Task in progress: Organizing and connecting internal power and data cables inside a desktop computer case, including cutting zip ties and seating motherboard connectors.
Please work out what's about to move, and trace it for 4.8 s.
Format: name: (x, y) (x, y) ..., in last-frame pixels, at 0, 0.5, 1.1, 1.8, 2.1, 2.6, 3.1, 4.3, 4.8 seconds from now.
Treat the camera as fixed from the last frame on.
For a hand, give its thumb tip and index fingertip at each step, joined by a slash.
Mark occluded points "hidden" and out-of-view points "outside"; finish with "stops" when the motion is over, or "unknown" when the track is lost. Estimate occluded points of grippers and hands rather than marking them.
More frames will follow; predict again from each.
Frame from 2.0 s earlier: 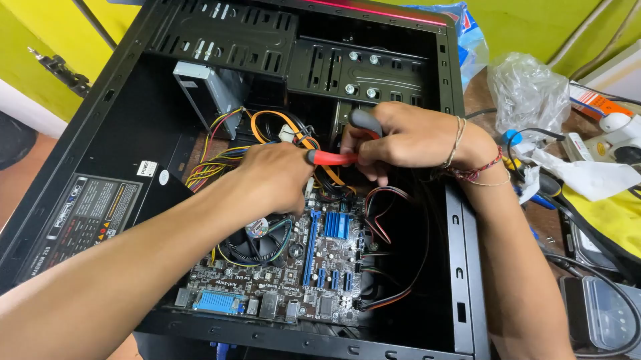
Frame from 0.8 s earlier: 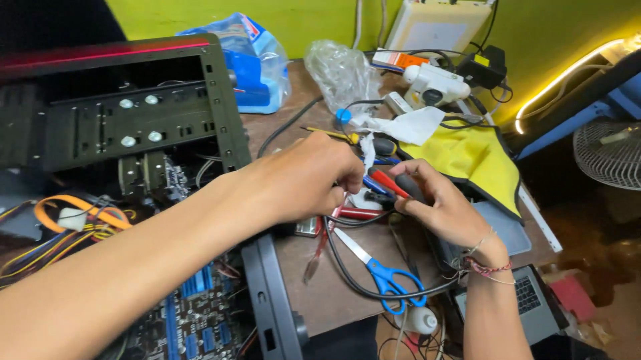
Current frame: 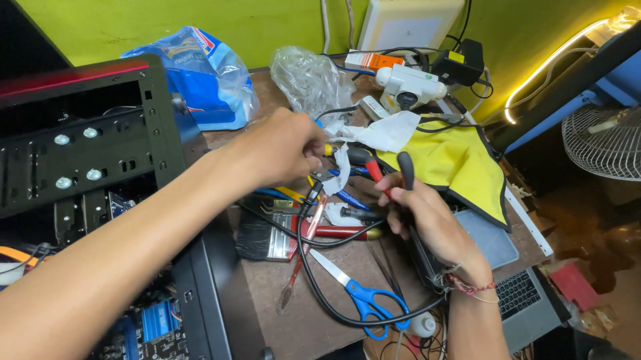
red and grey handled cutting pliers: (391, 182) (333, 177) (279, 173) stops
small black cable tie: hidden hidden hidden (333, 188) (186, 268) outside outside outside outside
black power cord: (322, 300) (322, 298) (329, 291) (323, 319) (317, 268) stops
left hand: (316, 164)/(316, 162) (288, 175)/(289, 158) (351, 176)/(355, 169) (321, 196)/(321, 180) (189, 295)/(143, 283) outside outside outside outside
right hand: (397, 191)/(380, 188) (289, 180)/(303, 173) (380, 170)/(377, 164) (335, 197)/(334, 185) (184, 286)/(196, 262) outside outside outside outside

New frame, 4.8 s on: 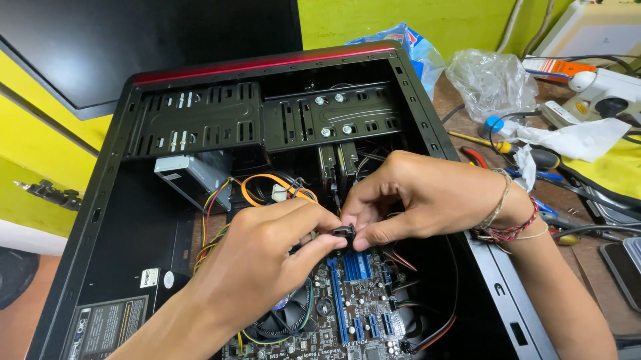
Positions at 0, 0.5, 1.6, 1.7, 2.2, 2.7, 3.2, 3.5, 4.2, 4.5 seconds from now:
small black cable tie: (345, 232) (345, 234) (345, 235) (345, 235) (329, 236) (317, 230) (319, 233) (319, 235) (312, 240) (312, 240)
left hand: (342, 242)/(333, 233) (341, 242)/(327, 236) (340, 244)/(319, 245) (340, 242)/(324, 243) (322, 243)/(298, 246) (315, 236)/(287, 246) (312, 245)/(305, 238) (308, 246)/(301, 243) (328, 272)/(310, 250) (328, 267)/(314, 249)
right hand: (358, 250)/(346, 243) (355, 247)/(347, 243) (355, 246)/(347, 243) (355, 246)/(347, 243) (338, 252)/(336, 249) (327, 229)/(322, 241) (329, 232)/(338, 241) (336, 231)/(328, 235) (319, 253)/(318, 238) (319, 253)/(326, 244)

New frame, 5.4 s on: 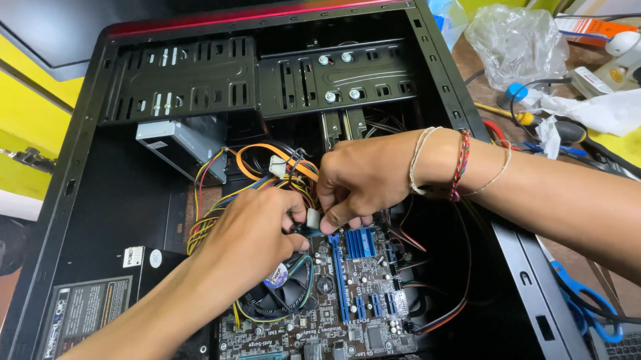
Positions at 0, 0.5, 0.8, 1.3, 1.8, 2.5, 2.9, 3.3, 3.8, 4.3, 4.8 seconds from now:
small black cable tie: hidden hidden hidden hidden hidden (310, 188) (316, 195) (314, 193) (316, 192) (321, 196) (315, 189)
left hand: (303, 248)/(302, 224) (290, 228)/(280, 241) (291, 233)/(290, 232) (284, 234)/(286, 242) (308, 230)/(311, 227) (308, 199)/(305, 196) (311, 204)/(313, 201) (312, 203)/(309, 201) (318, 205)/(315, 203) (316, 207)/(327, 220) (305, 198)/(319, 212)
right hand: (326, 232)/(344, 231) (326, 232)/(350, 228) (326, 231)/(355, 227) (340, 210)/(381, 213) (361, 207)/(352, 210) (321, 189)/(312, 182) (334, 186)/(333, 194) (326, 192)/(316, 191) (328, 188)/(324, 187) (328, 192)/(322, 194) (322, 185)/(315, 182)

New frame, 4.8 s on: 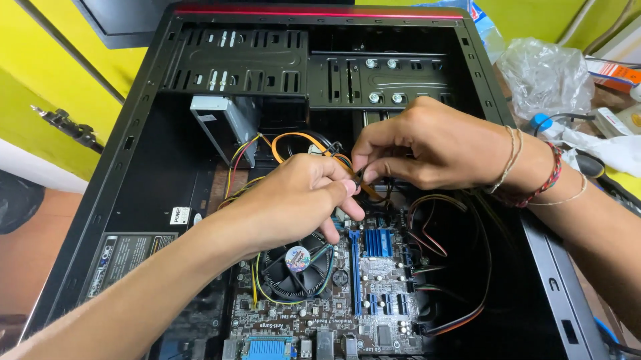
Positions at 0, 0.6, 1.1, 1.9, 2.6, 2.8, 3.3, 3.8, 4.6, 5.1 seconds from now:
left hand: (350, 184)/(358, 201) (347, 182)/(355, 199) (290, 212)/(290, 217) (296, 222)/(304, 236) (304, 222)/(307, 235) (307, 220)/(306, 229) (301, 223)/(296, 223) (308, 223)/(294, 221) (308, 229)/(309, 235) (324, 224)/(310, 227)

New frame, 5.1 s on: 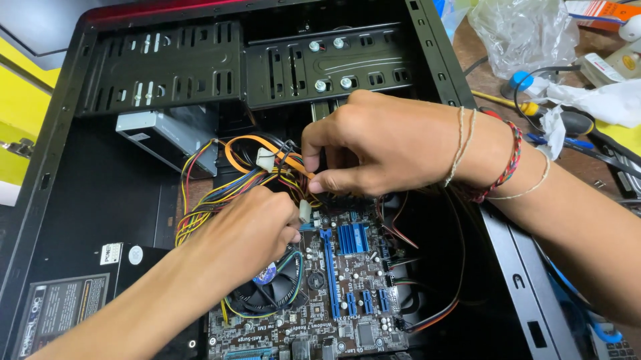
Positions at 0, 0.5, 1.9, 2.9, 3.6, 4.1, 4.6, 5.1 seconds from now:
left hand: (290, 232)/(272, 238) (296, 235)/(275, 240) (289, 234)/(275, 242) (294, 233)/(280, 232) (276, 232)/(277, 242) (298, 238)/(281, 222) (292, 236)/(278, 237) (295, 237)/(282, 224)
right hand: (314, 191)/(318, 179) (313, 192)/(319, 180) (318, 193)/(322, 179) (321, 195)/(325, 180) (323, 195)/(324, 182) (324, 193)/(327, 182) stops

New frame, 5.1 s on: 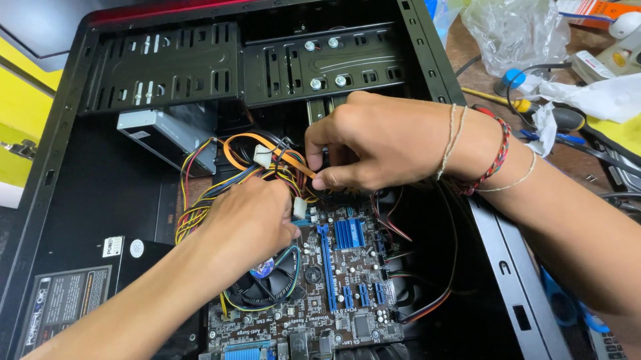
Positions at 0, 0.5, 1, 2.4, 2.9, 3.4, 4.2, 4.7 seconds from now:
left hand: (292, 232)/(279, 219) (292, 224)/(278, 210) (293, 225)/(277, 211) (294, 229)/(276, 204) (285, 223)/(280, 213) (282, 225)/(267, 237) (289, 231)/(279, 234) (289, 223)/(279, 217)

